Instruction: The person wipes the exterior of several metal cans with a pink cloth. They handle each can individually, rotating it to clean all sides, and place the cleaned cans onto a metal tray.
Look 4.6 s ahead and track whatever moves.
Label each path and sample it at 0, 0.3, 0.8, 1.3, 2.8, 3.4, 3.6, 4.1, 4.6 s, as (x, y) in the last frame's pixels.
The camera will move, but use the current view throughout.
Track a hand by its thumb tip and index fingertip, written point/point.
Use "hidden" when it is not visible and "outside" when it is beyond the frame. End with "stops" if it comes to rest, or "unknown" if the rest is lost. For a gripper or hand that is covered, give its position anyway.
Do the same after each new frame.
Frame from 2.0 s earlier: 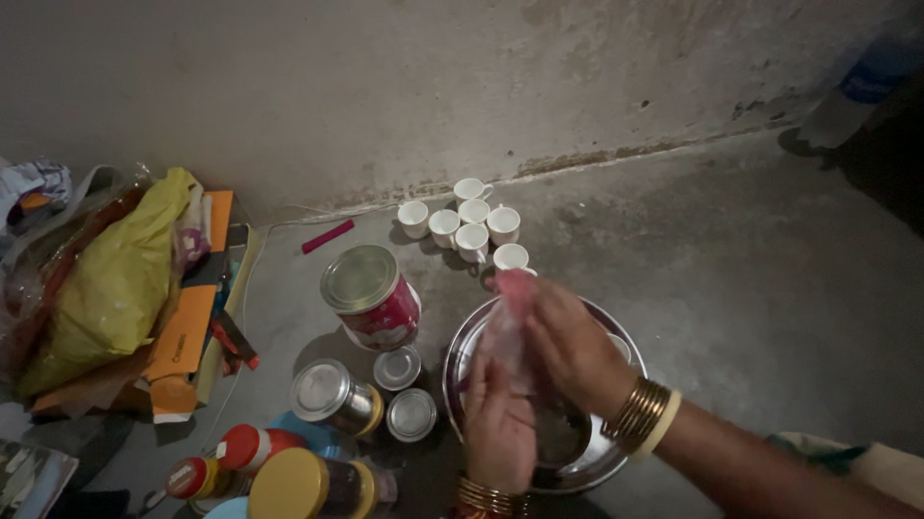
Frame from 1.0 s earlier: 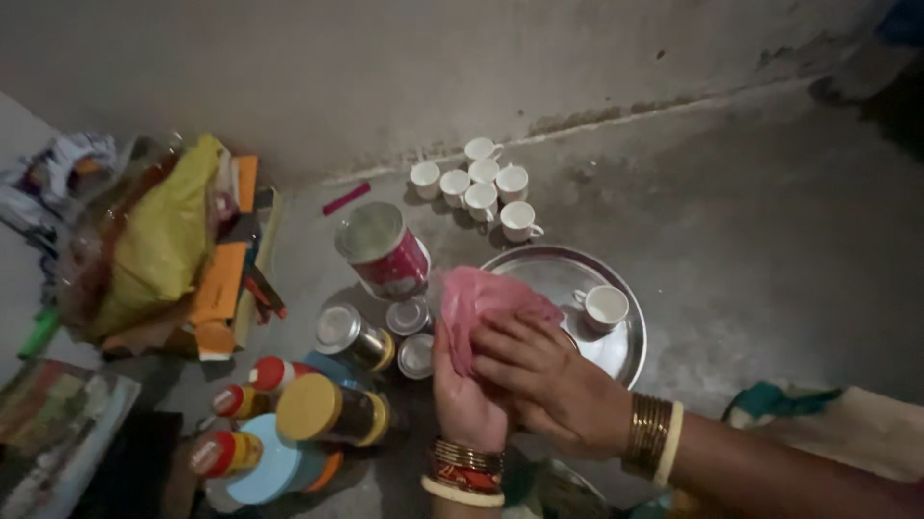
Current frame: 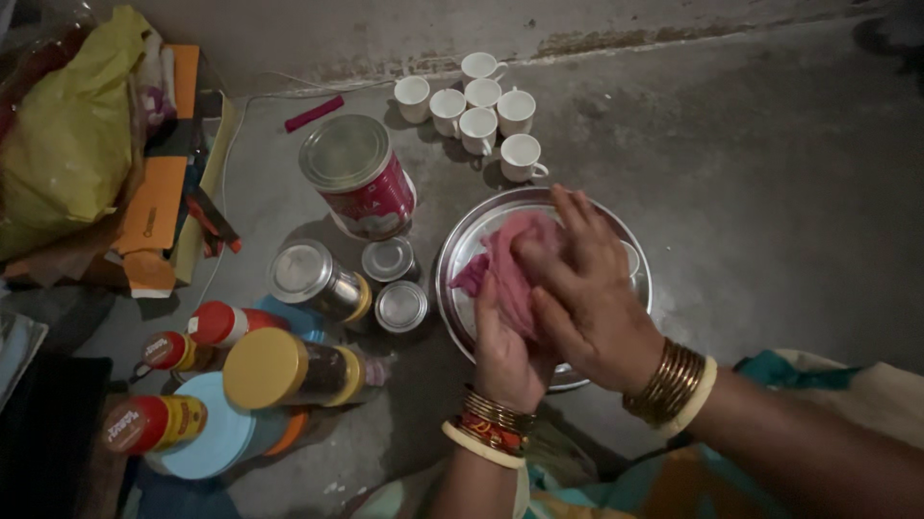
clear plastic lid: (498, 281) (499, 288) (472, 261) (500, 275) (480, 258) (489, 262) (496, 268) (499, 271) (487, 259)
left hand: (481, 272)/(532, 228) (476, 274)/(529, 235) (428, 269)/(474, 217) (467, 275)/(496, 226) (419, 263)/(470, 200) (442, 261)/(487, 207) (453, 262)/(498, 212) (470, 265)/(515, 219) (435, 269)/(467, 210)
right hand: (541, 294)/(519, 244) (537, 296)/(509, 253) (544, 310)/(530, 283) (529, 293)/(514, 234) (502, 392)/(489, 307) (503, 404)/(497, 338) (525, 325)/(530, 241) (512, 345)/(511, 248) (509, 342)/(525, 282)

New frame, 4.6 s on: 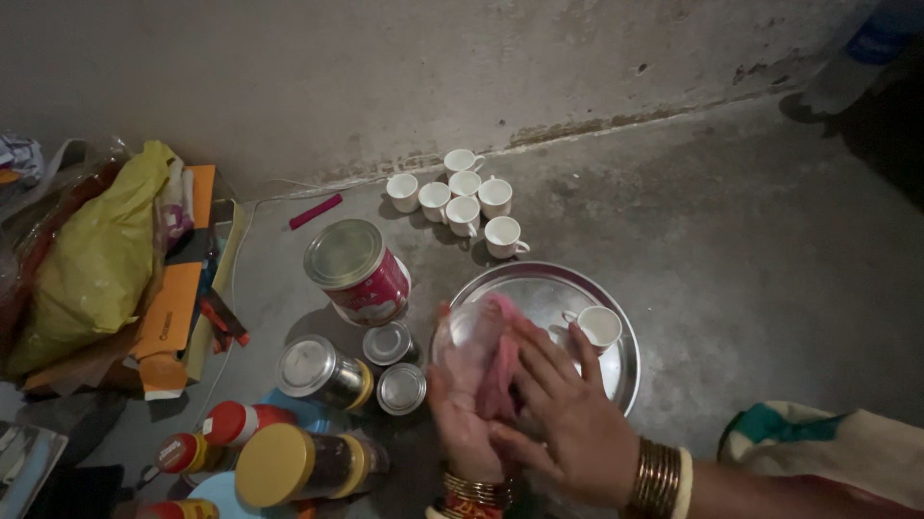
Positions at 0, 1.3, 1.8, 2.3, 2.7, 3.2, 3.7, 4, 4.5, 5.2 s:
pink cloth: (501, 363) (514, 319) (501, 320) (512, 320) (503, 318) (593, 269) (545, 317) (534, 324) (533, 326) (525, 332)
clear plastic lid: (471, 353) (484, 316) (511, 312) (482, 323) (506, 323) (482, 368) (517, 393) (536, 395) stops
left hand: (423, 368)/(450, 309) (451, 349)/(464, 302) (491, 354)/(497, 308) (451, 358)/(448, 302) (484, 356)/(494, 312) (451, 350)/(437, 320) (503, 364)/(496, 347) (552, 376)/(512, 347) (581, 412)/(541, 337) (584, 408)/(540, 339)
right hand: (497, 433)/(507, 372) (509, 398)/(486, 365) (517, 389)/(494, 305) (518, 394)/(516, 310) (516, 378)/(496, 301) (668, 204)/(660, 189) (609, 269)/(596, 269) (584, 344)/(575, 343) (559, 358)/(564, 374) (560, 373)/(562, 375)

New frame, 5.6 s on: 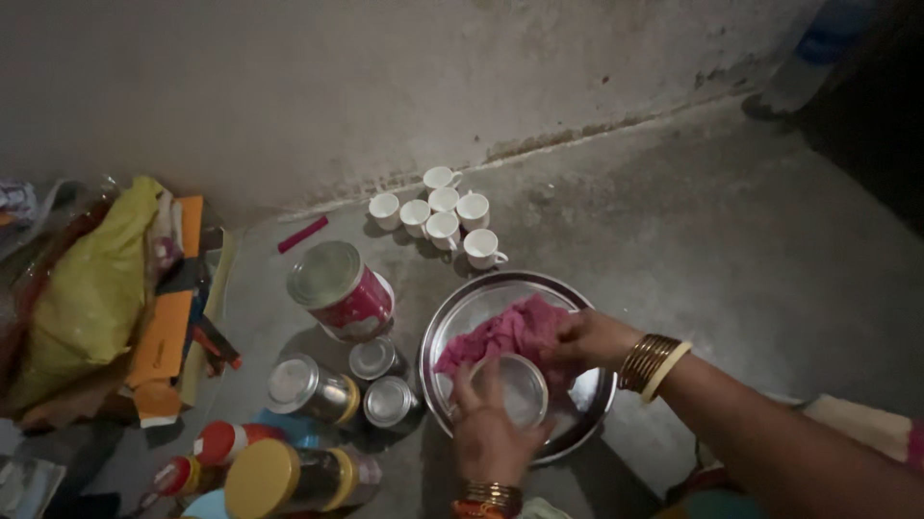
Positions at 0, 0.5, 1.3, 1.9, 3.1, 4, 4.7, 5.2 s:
pink cloth: (513, 332) (522, 319) (505, 327) (480, 326) (471, 316) (473, 322) (470, 320) (483, 303)
clear plastic lid: (508, 394) (484, 376) (443, 345) (443, 343) (442, 339) (445, 346) (446, 351) (456, 325)
pink rasgulla can: (511, 399) (472, 388) (480, 392) (478, 389) (475, 377) (481, 384) (485, 386) (486, 370)
left hand: (550, 428)/(491, 354) (400, 362)/(422, 344) (396, 382)/(438, 336) (415, 364)/(441, 335) (446, 352)/(421, 335) (451, 359)/(433, 339) (458, 357)/(442, 341) (424, 361)/(433, 335)
right hand: (549, 351)/(550, 360) (559, 288)/(535, 289) (493, 369)/(482, 310) (481, 421)/(466, 325) (474, 412)/(472, 304) (487, 441)/(468, 313) (489, 440)/(463, 310) (484, 432)/(479, 288)

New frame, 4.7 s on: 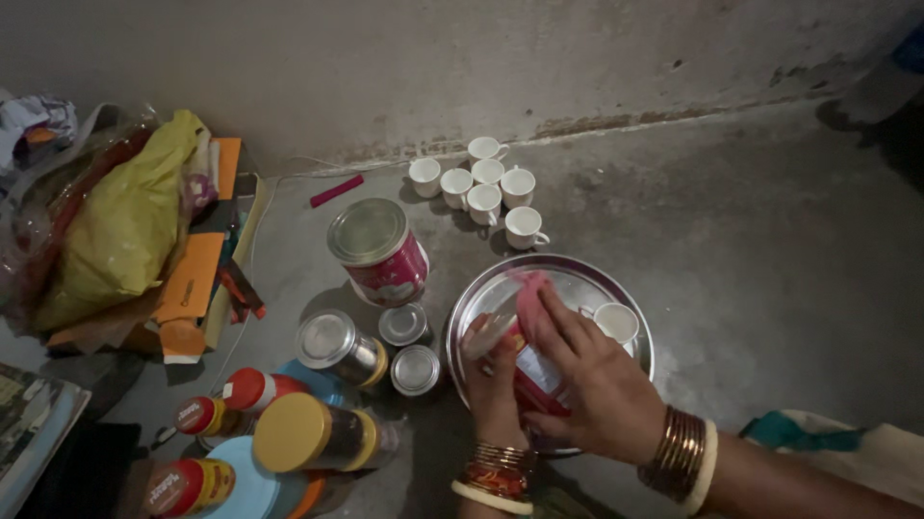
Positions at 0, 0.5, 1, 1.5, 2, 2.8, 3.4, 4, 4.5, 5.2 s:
pink cloth: (530, 300) (551, 284) (535, 290) (527, 296) (523, 320) (516, 359) (524, 321) (532, 331) (518, 359) (521, 342)
clear plastic lid: (491, 329) (506, 304) (493, 325) (492, 326) (495, 313) hidden hidden hidden hidden hidden
pink rasgulla can: (528, 371) (533, 354) (529, 362) (525, 363) (535, 373) (484, 321) (475, 331) (464, 337) (485, 330) (485, 333)
left hand: (505, 337)/(485, 318) (472, 336)/(477, 311) (486, 350)/(492, 316) (515, 338)/(489, 314) (456, 346)/(503, 321) (434, 342)/(497, 306) (457, 344)/(522, 305) (416, 348)/(477, 308) (433, 334)/(510, 303) (436, 333)/(519, 307)
right hand: (533, 427)/(526, 288) (535, 418)/(548, 267) (535, 431)/(532, 276) (533, 414)/(521, 303) (562, 333)/(548, 308) (527, 472)/(495, 410) (523, 412)/(511, 326) (518, 430)/(524, 339) (504, 477)/(488, 390) (523, 436)/(501, 376)

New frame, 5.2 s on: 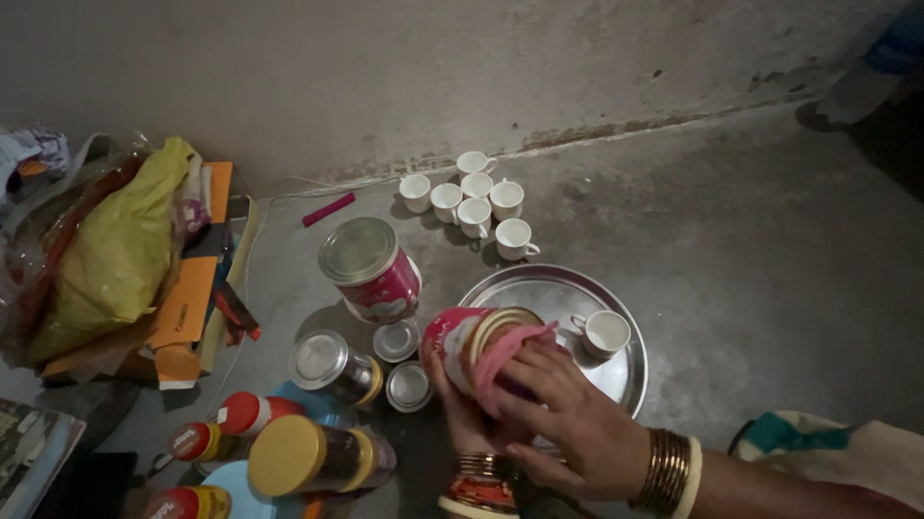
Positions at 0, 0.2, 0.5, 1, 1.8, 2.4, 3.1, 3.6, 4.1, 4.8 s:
pink cloth: (508, 358) (513, 361) (502, 349) (536, 322) (520, 361) (530, 347) (526, 310) (515, 350) (539, 307) (508, 352)
left hand: (425, 351)/(507, 321) (403, 347)/(486, 320) (428, 348)/(498, 315) (400, 352)/(448, 316) (430, 364)/(477, 325) (416, 360)/(472, 320) (440, 351)/(504, 320) (398, 366)/(450, 321) (451, 364)/(510, 337) (415, 341)/(480, 313)
right hand: (514, 453)/(489, 393) (516, 456)/(486, 413) (518, 425)/(492, 381) (538, 371)/(525, 325) (502, 432)/(512, 335) (524, 393)/(516, 352) (504, 422)/(491, 340) (500, 473)/(495, 377) (503, 441)/(512, 335) (510, 461)/(480, 413)

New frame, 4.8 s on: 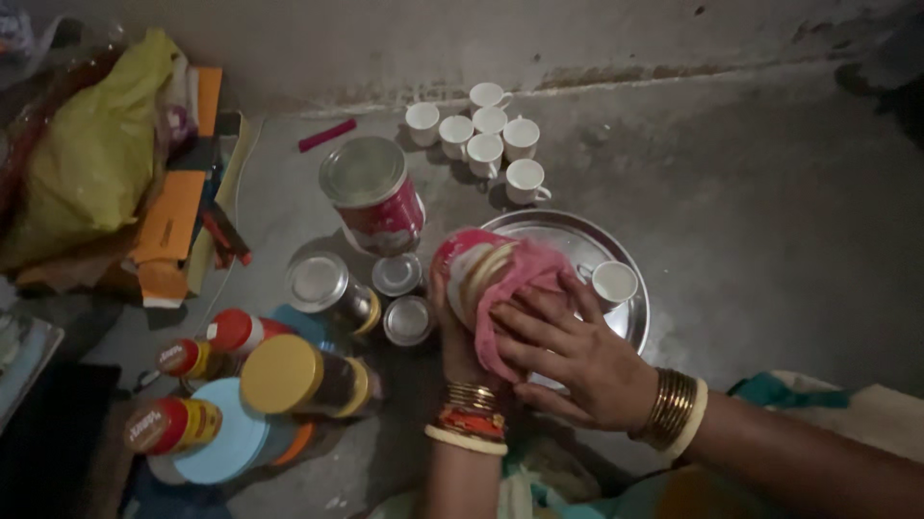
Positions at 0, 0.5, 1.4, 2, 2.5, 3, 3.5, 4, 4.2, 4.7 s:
pink cloth: (520, 288) (565, 262) (533, 343) (531, 334) (498, 315) stops
clear plastic lid: hidden hidden (405, 240) (401, 253) (385, 258) (382, 267) (380, 270) (383, 268) stops
pink rasgulla can: (476, 274) (479, 274) (458, 274) (437, 283) (425, 290) (419, 297) (419, 300) (421, 296) stops
left hand: (427, 267)/(498, 244) (420, 275)/(502, 243) (459, 275)/(386, 253) (459, 289)/(353, 251) (427, 293)/(375, 270) (429, 303)/(348, 275) (429, 303)/(356, 283) (427, 301)/(366, 279) (422, 304)/(368, 275) (417, 307)/(366, 273)
right hand: (519, 391)/(493, 342) (544, 312)/(549, 253) (540, 324)/(538, 312) (542, 294)/(533, 299) (473, 255)/(451, 258) (461, 270)/(437, 268) (457, 269)/(432, 263) (460, 265)/(442, 271) (455, 264)/(435, 270) (450, 257)/(431, 260)

